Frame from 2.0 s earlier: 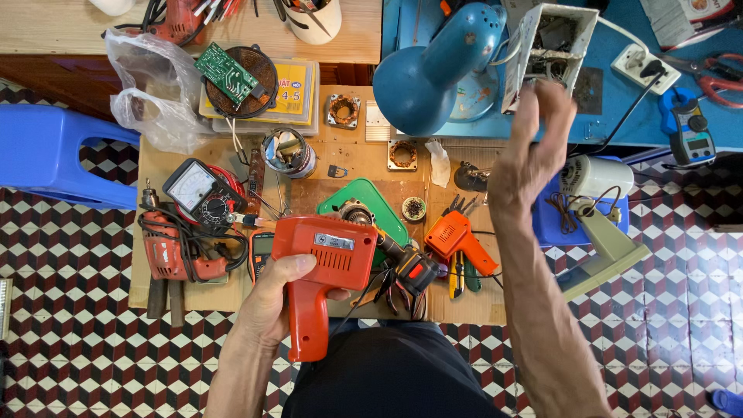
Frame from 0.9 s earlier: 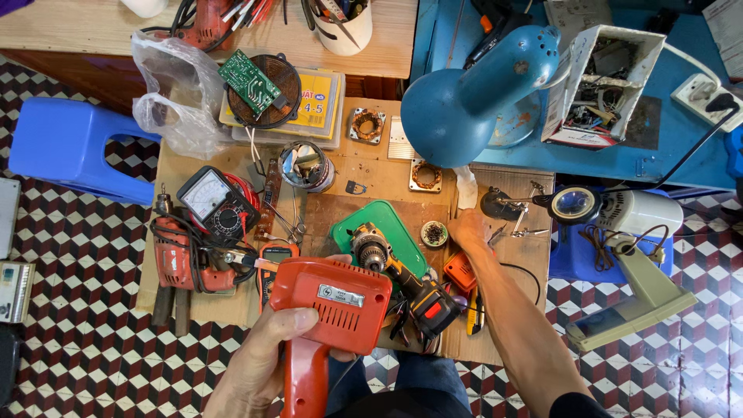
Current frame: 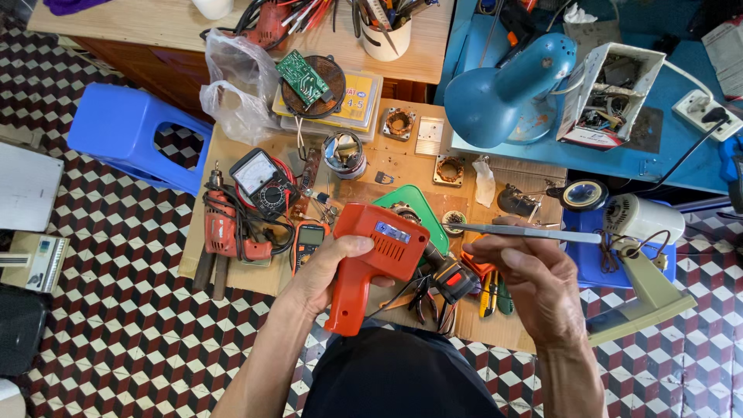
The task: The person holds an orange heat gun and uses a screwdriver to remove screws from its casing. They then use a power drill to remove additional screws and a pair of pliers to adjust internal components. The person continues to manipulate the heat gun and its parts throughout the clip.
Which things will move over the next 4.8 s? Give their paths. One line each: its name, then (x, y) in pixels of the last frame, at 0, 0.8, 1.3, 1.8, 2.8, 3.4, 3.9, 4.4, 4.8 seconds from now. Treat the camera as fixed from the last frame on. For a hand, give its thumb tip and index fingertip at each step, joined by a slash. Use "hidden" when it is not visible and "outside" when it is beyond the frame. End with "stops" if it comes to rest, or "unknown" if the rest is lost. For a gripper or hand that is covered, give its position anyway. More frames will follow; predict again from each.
metal tweezers: (522, 232) (523, 260) (502, 244) (494, 251) (473, 260) (457, 256) (508, 271) (471, 278) (497, 229)
left hand: (365, 241)/(384, 226) (373, 230)/(385, 214) (376, 231)/(389, 217) (371, 230)/(387, 213) (369, 234)/(383, 219) (369, 235)/(383, 224) (365, 236)/(380, 222) (366, 236)/(380, 224) (364, 230)/(381, 223)
right hand: (518, 246)/(505, 227) (465, 249)/(486, 233) (452, 242)/(469, 226) (444, 244)/(461, 229) (431, 249)/(446, 237) (425, 247)/(442, 235) (462, 254)/(479, 240) (431, 256)/(453, 241) (487, 250)/(472, 247)

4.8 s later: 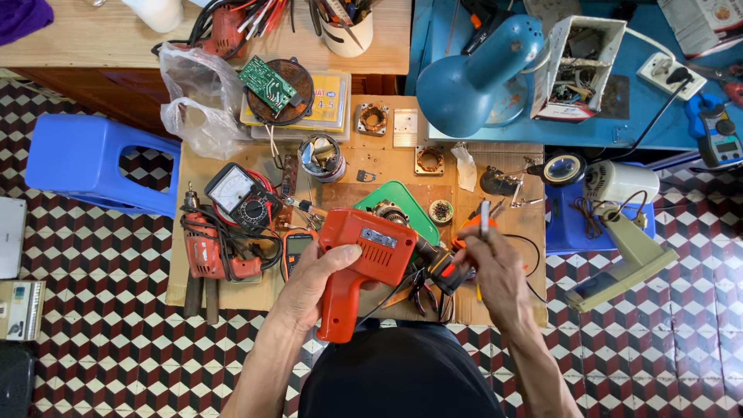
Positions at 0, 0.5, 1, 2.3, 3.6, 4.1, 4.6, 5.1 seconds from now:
orange soldering gun with silver label: (365, 250) (366, 251) (363, 253) (365, 249) (359, 245) (364, 255) (328, 244) (349, 241)
metal tweezers: (484, 221) (432, 228) (430, 225) (429, 225) (419, 239) hidden hidden hidden
yellow and black cordless drill: (423, 248) (423, 248) (417, 243) (419, 252) (408, 268) (407, 267) (492, 261) (531, 331)
left hand: (351, 250)/(368, 235) (353, 250)/(369, 238) (350, 253)/(366, 236) (352, 249)/(367, 236) (348, 246)/(365, 228) (353, 263)/(367, 240) (314, 245)/(328, 232) (335, 240)/(348, 231)
right hand: (477, 243)/(462, 241) (412, 237)/(411, 232) (413, 239)/(412, 233) (410, 239)/(411, 236) (402, 244)/(408, 242) (390, 255)/(414, 246) (473, 289)/(503, 284) (518, 359)/(549, 361)

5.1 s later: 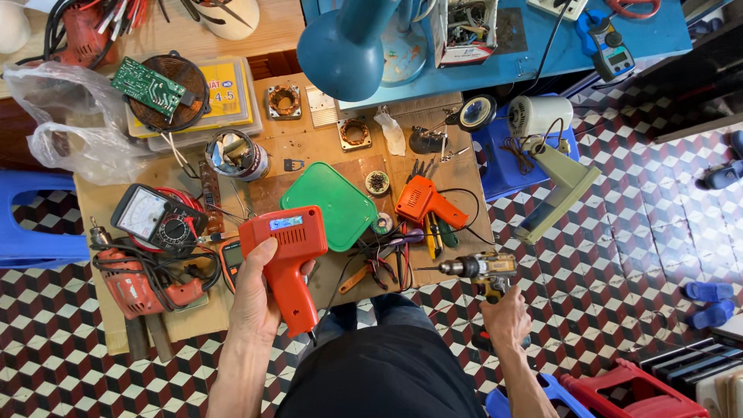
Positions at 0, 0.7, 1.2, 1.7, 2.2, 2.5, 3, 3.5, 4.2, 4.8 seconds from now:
orange soldering gun with silver label: (286, 238) (312, 239) (250, 249) (272, 217) (283, 204) (295, 202) (299, 211) (318, 191) (337, 182) (339, 182)
yellow and black cordless drill: (490, 273) (459, 240) (452, 245) stops
green-lidded plastic box: (329, 207) (329, 207) (306, 208) (288, 197) stops
left hand: (268, 241)/(283, 227) (303, 249)/(311, 228) (231, 254)/(254, 243) (249, 217)/(271, 209) (260, 204)/(290, 194) (275, 209)/(295, 190) (275, 239)/(291, 201) (274, 199)/(300, 188) (315, 228)/(297, 204) (312, 226)/(295, 202)
right hand: (483, 301)/(510, 294) (455, 263)/(479, 255) (338, 218)/(335, 203) (297, 223)/(300, 213) (287, 212)/(300, 198) (292, 212)/(312, 191) (288, 239)/(315, 196) (316, 205)/(335, 182) (345, 193)/(352, 184) (350, 195)/(355, 185)

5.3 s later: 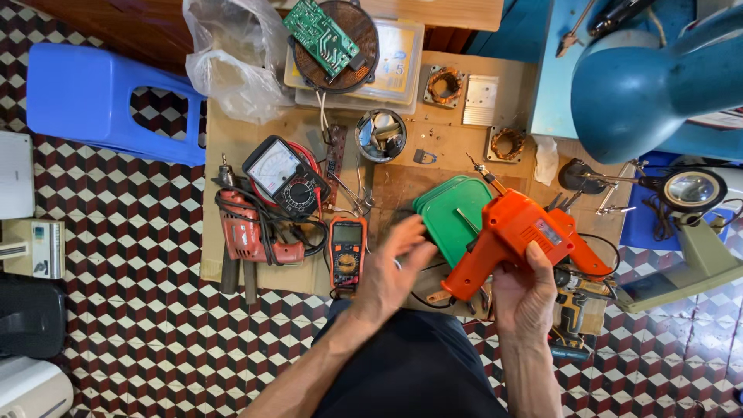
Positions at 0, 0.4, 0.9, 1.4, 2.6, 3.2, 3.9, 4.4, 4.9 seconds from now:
orange soldering gun with silver label: (521, 232) (518, 253) (520, 255) (532, 250) (549, 234) (545, 243) (549, 248) (552, 249) (554, 234)
left hand: (424, 251)/(411, 221) (392, 233)/(393, 225) (404, 210)/(402, 201) (438, 213)/(424, 198) (454, 163)/(458, 161) (465, 156)/(472, 154) (496, 147)/(486, 150) (466, 153)/(471, 143) (475, 140)/(475, 135)
right hand: (533, 251)/(531, 229) (530, 270)/(530, 246) (534, 272)/(529, 247) (543, 261)/(542, 239) (568, 243)/(561, 230) (564, 257)/(549, 244) (565, 262)/(548, 250) (570, 262)/(556, 249) (564, 249)/(561, 235)

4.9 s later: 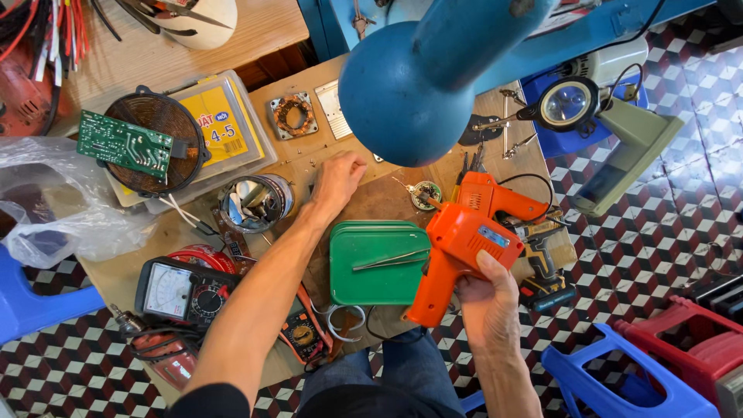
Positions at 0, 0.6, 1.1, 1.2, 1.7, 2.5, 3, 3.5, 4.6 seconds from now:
orange soldering gun with silver label: (471, 242) (435, 244) (438, 243) (438, 244) (439, 244) (443, 260) (433, 265) (426, 259) (412, 259)
left hand: (365, 166)/(363, 161) (400, 277)/(395, 268) (410, 278)/(405, 269) (410, 279)/(405, 269) (384, 287)/(377, 270) (389, 273)/(392, 259) (381, 280)/(391, 266) (374, 278)/(386, 262) (364, 274)/(375, 259)
right hand: (485, 258)/(480, 235) (450, 260)/(447, 232) (453, 259)/(449, 232) (454, 258)/(448, 232) (457, 258)/(447, 233) (467, 279)/(447, 244) (457, 285)/(438, 252) (445, 280)/(437, 247) (431, 277)/(423, 246)

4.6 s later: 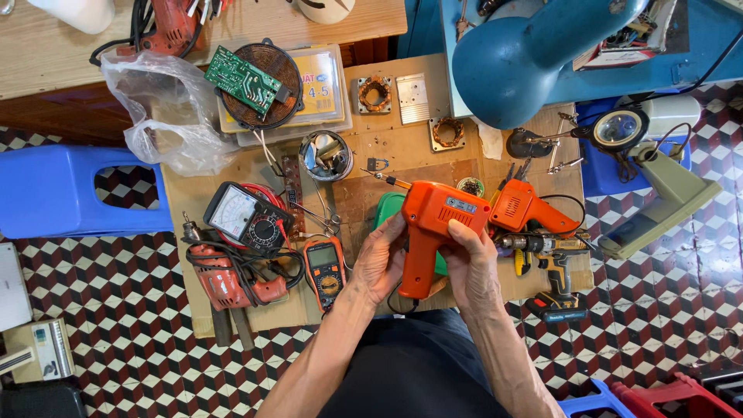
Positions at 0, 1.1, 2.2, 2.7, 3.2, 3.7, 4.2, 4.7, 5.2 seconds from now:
orange soldering gun with silver label: (442, 214) (441, 212) (439, 221) (427, 218) (439, 217) (418, 225) (432, 229) (428, 227) (473, 262)
yellow and black cordless drill: (554, 251) (554, 251) (554, 251) (554, 251) (530, 237) (556, 241) (550, 242) (583, 289) (566, 249)
left hand: (397, 218)/(409, 210) (397, 217)/(405, 212) (432, 223)/(416, 207) (417, 224)/(410, 205) (437, 225)/(409, 201) (416, 236)/(389, 218) (424, 239)/(404, 220) (409, 234)/(409, 217) (462, 279)/(440, 230)
right hand: (457, 226)/(454, 208) (455, 225)/(452, 209) (451, 236)/(454, 218) (435, 238)/(441, 214) (542, 221)/(560, 203) (552, 262)/(573, 250) (544, 269)/(567, 260) (567, 322)/(586, 316) (546, 291)/(554, 281)

